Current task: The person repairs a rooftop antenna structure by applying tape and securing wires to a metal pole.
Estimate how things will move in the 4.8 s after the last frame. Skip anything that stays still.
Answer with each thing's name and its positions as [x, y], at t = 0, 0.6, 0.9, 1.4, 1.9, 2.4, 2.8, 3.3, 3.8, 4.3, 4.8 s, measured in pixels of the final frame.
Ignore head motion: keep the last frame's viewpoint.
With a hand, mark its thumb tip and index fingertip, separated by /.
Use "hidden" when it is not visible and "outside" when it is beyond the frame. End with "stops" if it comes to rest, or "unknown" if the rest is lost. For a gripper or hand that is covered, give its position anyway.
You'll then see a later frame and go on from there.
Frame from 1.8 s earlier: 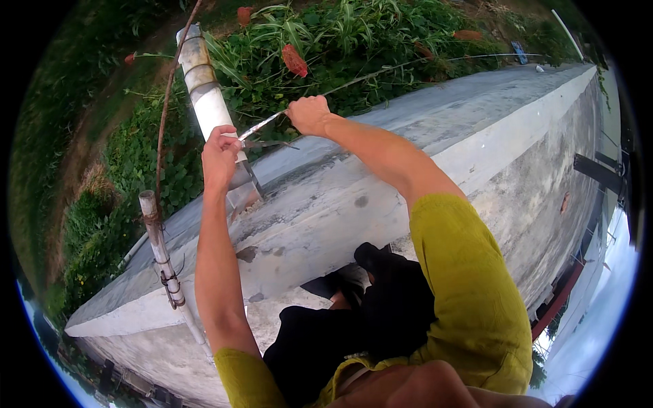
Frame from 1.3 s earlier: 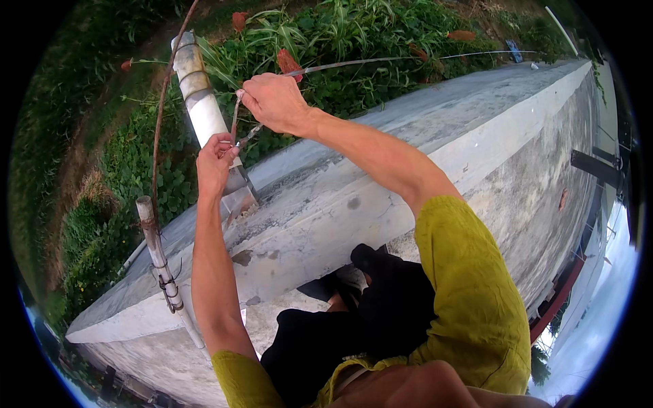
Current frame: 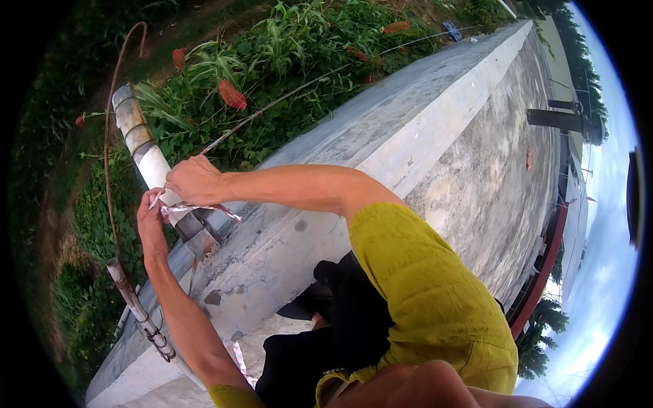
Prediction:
silver and red reflective tape strip: [179, 207] [182, 202] [178, 200] [177, 211] [185, 200] [192, 196] [202, 209] [180, 212] [165, 225] [184, 201] [188, 196]
left hand: [157, 196]/[163, 189] [176, 189]/[178, 188] [169, 190]/[171, 192] [164, 196]/[164, 199] [157, 198]/[157, 201] [166, 209]/[167, 213] [173, 214]/[172, 214] [169, 220]/[170, 222] [171, 217]/[171, 215] [157, 219]/[165, 213] [154, 220]/[161, 215]
right hand: [172, 187]/[181, 187] [174, 184]/[181, 195] [174, 186]/[182, 193] [175, 199]/[187, 198] [193, 194]/[198, 189] [207, 187]/[215, 185] [230, 205]/[239, 198] [145, 223]/[165, 226] [116, 238]/[122, 244] [135, 273]/[136, 268] [135, 253]/[132, 236]

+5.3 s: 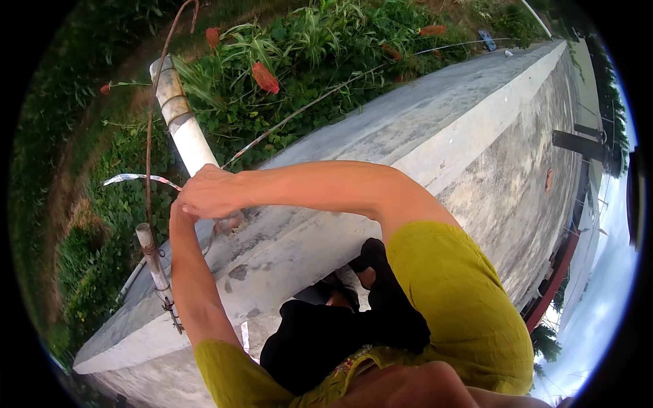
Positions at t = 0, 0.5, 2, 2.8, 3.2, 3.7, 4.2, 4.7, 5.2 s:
silver and red reflective tape strip: [163, 181] [216, 181] [224, 172] [236, 166] [228, 138] [228, 145] [219, 143] [220, 152] [203, 143]
left hand: [189, 186]/[194, 185] [205, 190]/[208, 192] [199, 149]/[199, 147] [229, 173]/[227, 143] [228, 168]/[227, 162] [229, 164]/[227, 160] [224, 160]/[225, 156] [224, 160]/[223, 158] [221, 165]/[223, 158]
right hand: [195, 211]/[190, 201] [256, 187]/[238, 179] [239, 178]/[243, 176] [234, 159]/[228, 147] [231, 147]/[228, 136] [222, 141]/[219, 137] [230, 155]/[229, 144] [230, 159]/[224, 156] [227, 155]/[226, 153]

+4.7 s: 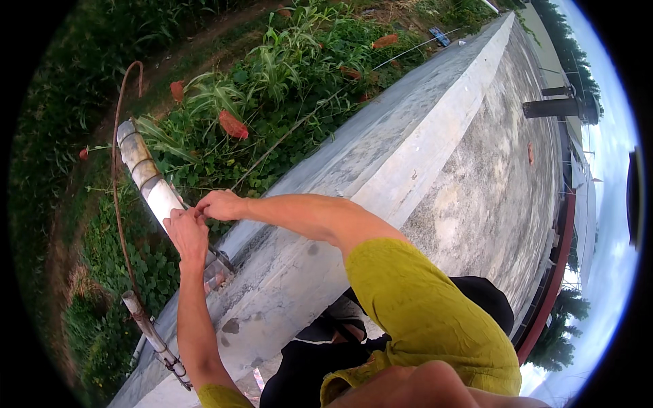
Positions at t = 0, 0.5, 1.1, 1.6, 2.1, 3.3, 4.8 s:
silver and red reflective tape strip: [194, 209] [176, 203] [184, 194] [187, 198] [198, 218] [197, 234] [205, 212]
left hand: [199, 217]/[197, 215] [197, 223]/[197, 215] [191, 220]/[189, 200] [189, 224]/[188, 204] [196, 228]/[194, 224] [183, 246]/[180, 243] [198, 223]/[196, 222]
right hand: [205, 215]/[199, 212] [202, 211]/[201, 209] [198, 215]/[199, 219] [201, 226]/[202, 228] [199, 221]/[198, 227] [209, 220]/[205, 220] [204, 198]/[206, 206]

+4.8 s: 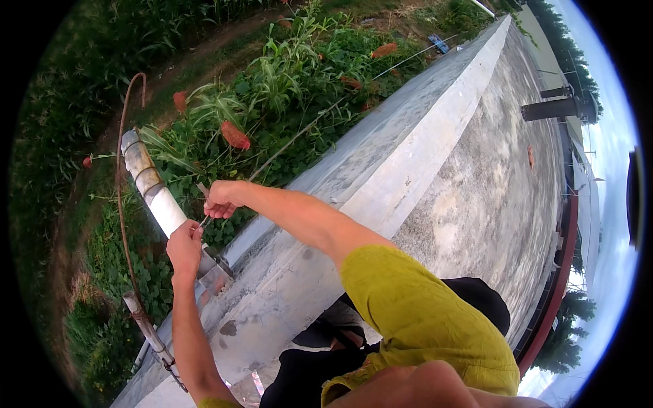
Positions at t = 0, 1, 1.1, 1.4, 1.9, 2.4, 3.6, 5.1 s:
silver and red reflective tape strip: [205, 220] [211, 221] [211, 220] [207, 217] [202, 217] [202, 226] [192, 228] [199, 235]
right hand: [204, 207]/[206, 215] [208, 224]/[213, 233] [209, 227]/[214, 237] [205, 221]/[208, 229] [201, 219]/[199, 226] [204, 228]/[202, 218] [197, 232]/[196, 231] [194, 233]/[194, 236]

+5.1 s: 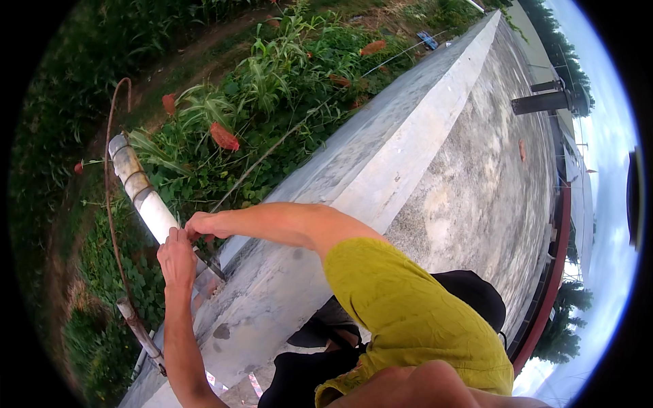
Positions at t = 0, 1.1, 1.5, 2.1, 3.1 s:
left hand: [184, 242]/[184, 239] [187, 253]/[183, 258] [184, 256]/[180, 258] [195, 283]/[182, 272] outside
right hand: [186, 236]/[186, 239] [204, 236]/[199, 233] [203, 231]/[202, 227] [191, 218]/[189, 213] [137, 283]/[113, 300]

